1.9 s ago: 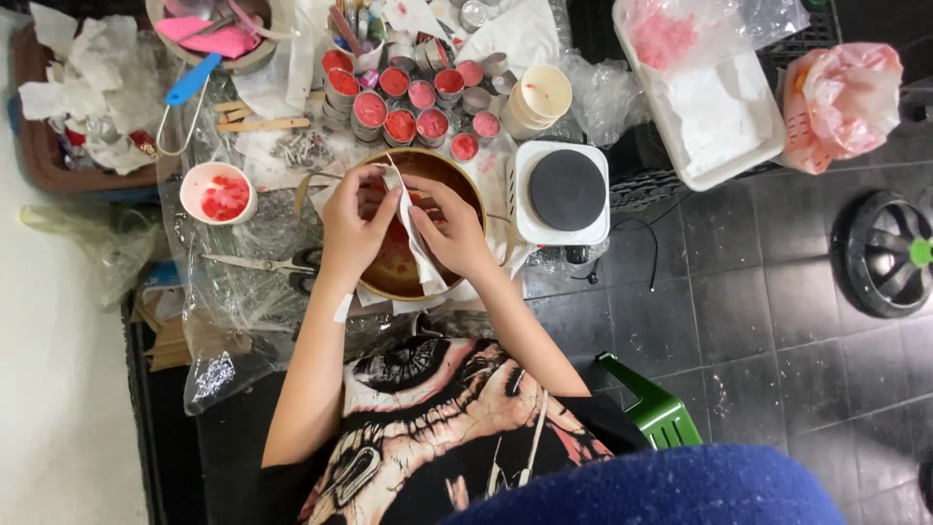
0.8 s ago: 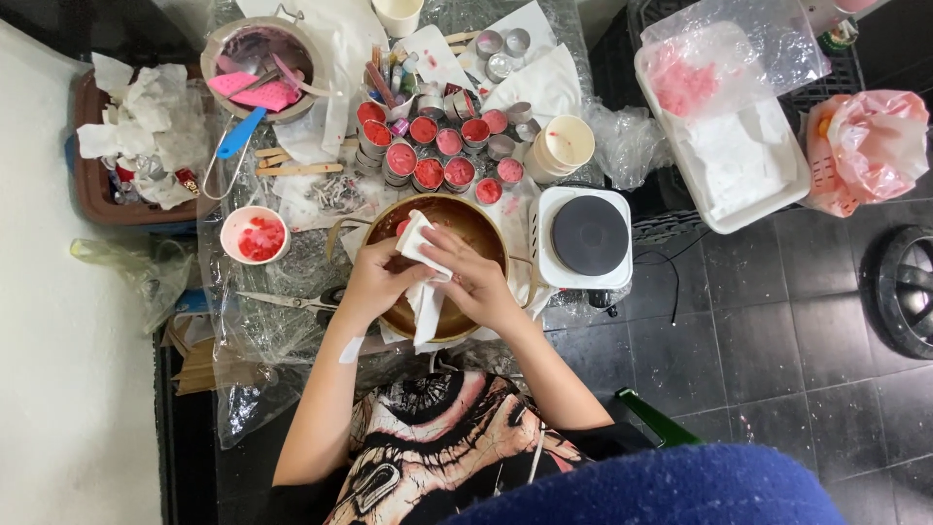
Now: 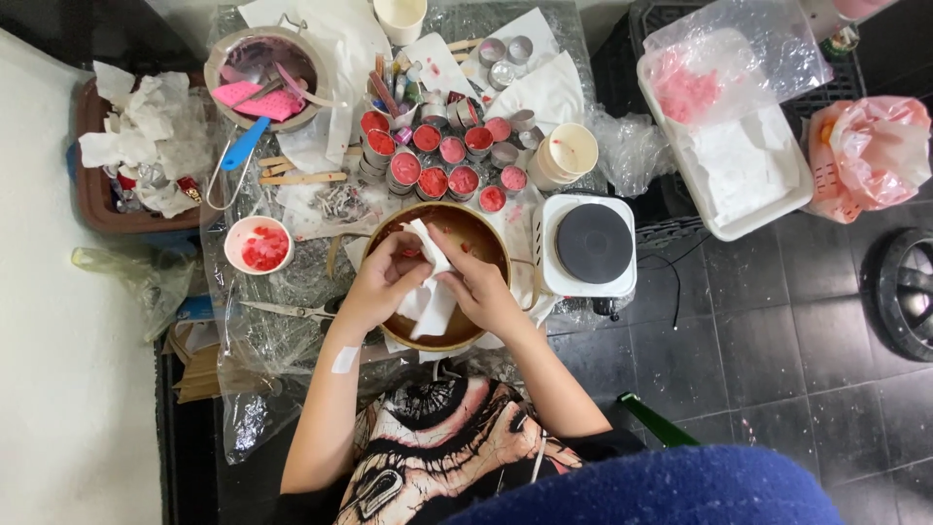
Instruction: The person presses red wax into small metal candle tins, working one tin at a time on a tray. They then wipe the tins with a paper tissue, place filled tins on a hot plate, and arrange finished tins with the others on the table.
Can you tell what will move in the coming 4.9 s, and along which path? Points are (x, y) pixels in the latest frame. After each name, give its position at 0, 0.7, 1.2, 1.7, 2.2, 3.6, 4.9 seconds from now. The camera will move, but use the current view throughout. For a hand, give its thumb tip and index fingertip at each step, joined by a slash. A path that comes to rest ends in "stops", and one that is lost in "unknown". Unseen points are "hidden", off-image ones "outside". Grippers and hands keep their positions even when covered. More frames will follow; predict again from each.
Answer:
white paper tissue: (432, 284) (442, 295) (454, 326) (437, 277) (473, 243) (466, 280) (439, 251)
metal tin of red wax: (411, 257) (431, 258) (495, 238) (612, 231) stops
left hand: (426, 270)/(424, 242) (433, 278)/(420, 253) (508, 260)/(492, 211) (603, 240)/(632, 183) (475, 254)/(458, 230) (421, 173)/(396, 123) (450, 286)/(451, 262)
right hand: (440, 277)/(433, 230) (446, 275)/(433, 237) (456, 268)/(450, 247) (439, 254)/(425, 241) (502, 225)/(503, 208) (504, 259)/(504, 248) (452, 297)/(442, 267)

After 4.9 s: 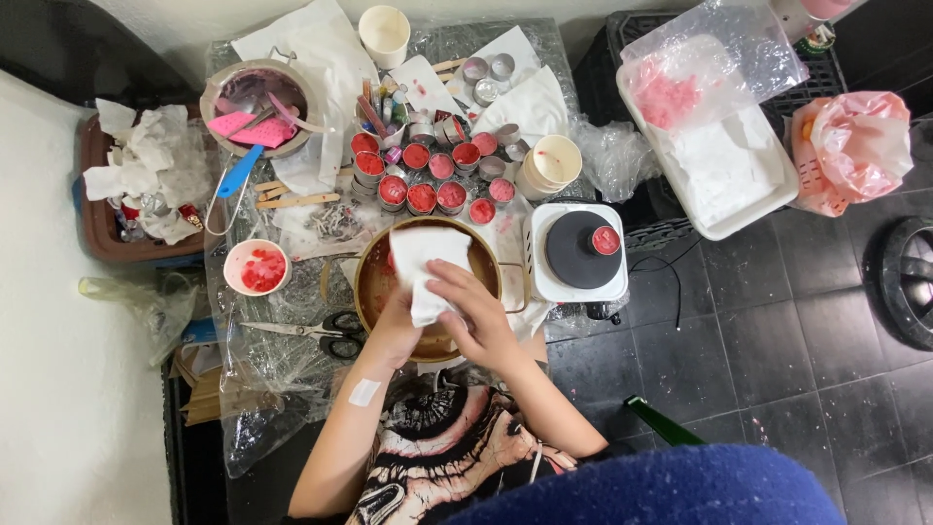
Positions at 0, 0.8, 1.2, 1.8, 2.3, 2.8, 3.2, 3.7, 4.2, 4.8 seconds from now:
white paper tissue: (430, 267) (424, 269) (415, 250) (440, 266) (404, 291) (397, 287) (396, 306) (450, 277) (442, 292) (439, 305)
metal tin of red wax: hidden (416, 295) (433, 313) (401, 271) (567, 261) (572, 251) stops
left hand: (444, 300)/(445, 277) (395, 282)/(406, 268) (404, 318)/(433, 288) (404, 287)/(386, 257) (565, 279)/(576, 236) (552, 258)/(543, 208) (377, 245)/(369, 225) (432, 285)/(421, 246) (408, 284)/(408, 268) (367, 189)/(361, 174)
right hand: (443, 312)/(431, 284) (467, 285)/(453, 257) (446, 311)/(443, 283) (474, 287)/(465, 271) (441, 295)/(433, 283) (450, 301)/(445, 276) (439, 306)/(429, 298) (472, 275)/(471, 254) (483, 273)/(475, 269) (482, 285)/(477, 278)

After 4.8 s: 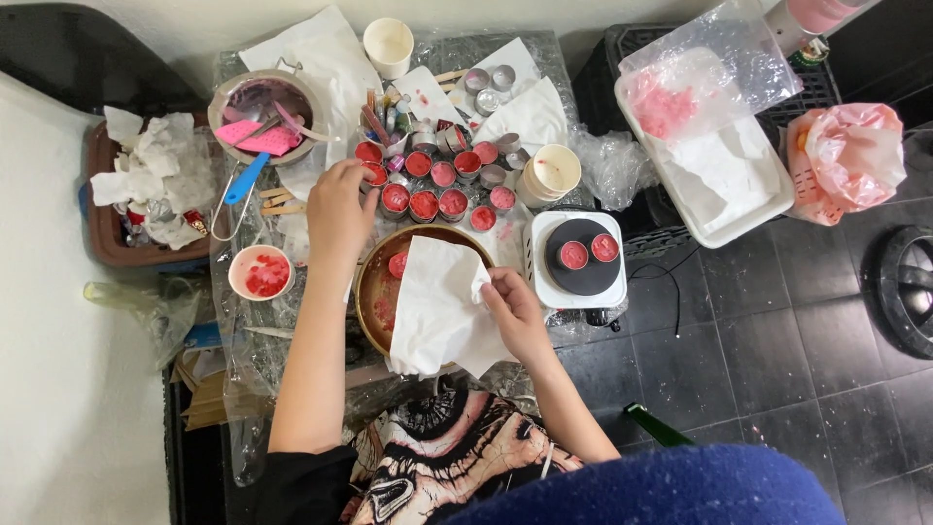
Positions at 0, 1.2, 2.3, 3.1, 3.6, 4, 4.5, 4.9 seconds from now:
white paper tissue: (443, 306) (439, 295) (440, 316) (435, 325) (443, 318) (463, 322) (461, 332) (466, 332)
metal tin of red wax: (373, 175) hidden hidden hidden (406, 303) (390, 296) (426, 310) (439, 302)
left hand: (374, 192)/(369, 177) (439, 294)/(438, 278) (427, 291)/(436, 281) (422, 291)/(431, 284) (433, 300)/(416, 278) (412, 304)/(384, 277) (434, 327)/(420, 278) (297, 279)/(238, 244)
right hand: (485, 288)/(481, 281) (450, 305)/(443, 261) (442, 308)/(430, 280) (441, 310)/(434, 294) (438, 307)/(431, 284) (458, 300)/(453, 283) (434, 316)/(425, 290) (445, 311)/(439, 284)

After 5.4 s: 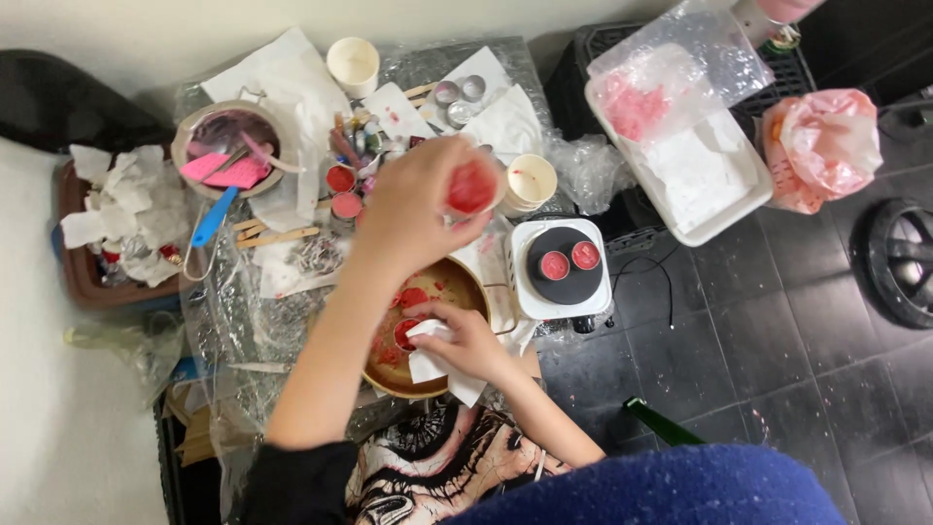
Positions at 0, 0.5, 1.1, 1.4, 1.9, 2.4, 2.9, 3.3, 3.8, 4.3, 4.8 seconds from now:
white paper tissue: (440, 359) (444, 358) (436, 347) (439, 350) (438, 349) (445, 347) (445, 301) (426, 307) (418, 337) (417, 340) (423, 331)
metal tin of red wax: (407, 334) (407, 327) (406, 319) (413, 321) (412, 322) (410, 311) (414, 319) (417, 310) (245, 295) stops
metal tin of pinkish-red wax: (345, 204) (345, 204) (345, 204) (345, 204) (345, 204) (345, 204) (345, 204) (345, 204) (345, 204) (345, 204) (340, 225)
paper cup with red wax scraps: (472, 185) (534, 172) (536, 182) stops
black-handled scissors: (280, 367) (280, 367) (300, 368) (292, 374) (194, 145) (257, 162) stops
left hand: (486, 216)/(466, 138) (543, 216)/(530, 124) (298, 394)/(312, 343) (295, 381)/(303, 362) (215, 148)/(217, 128) (412, 340)/(412, 274) (438, 333)/(420, 294) (432, 327)/(415, 287) (266, 299)/(229, 274) (344, 233)/(339, 203) (346, 242)/(329, 239)
right hand: (413, 342)/(408, 315) (415, 333)/(413, 305) (413, 323)/(413, 299) (417, 326)/(416, 302) (417, 327)/(416, 303) (423, 309)/(412, 288) (467, 278)/(466, 265) (444, 305)/(433, 289) (429, 316)/(425, 309) (427, 315)/(422, 308) (437, 307)/(434, 302)

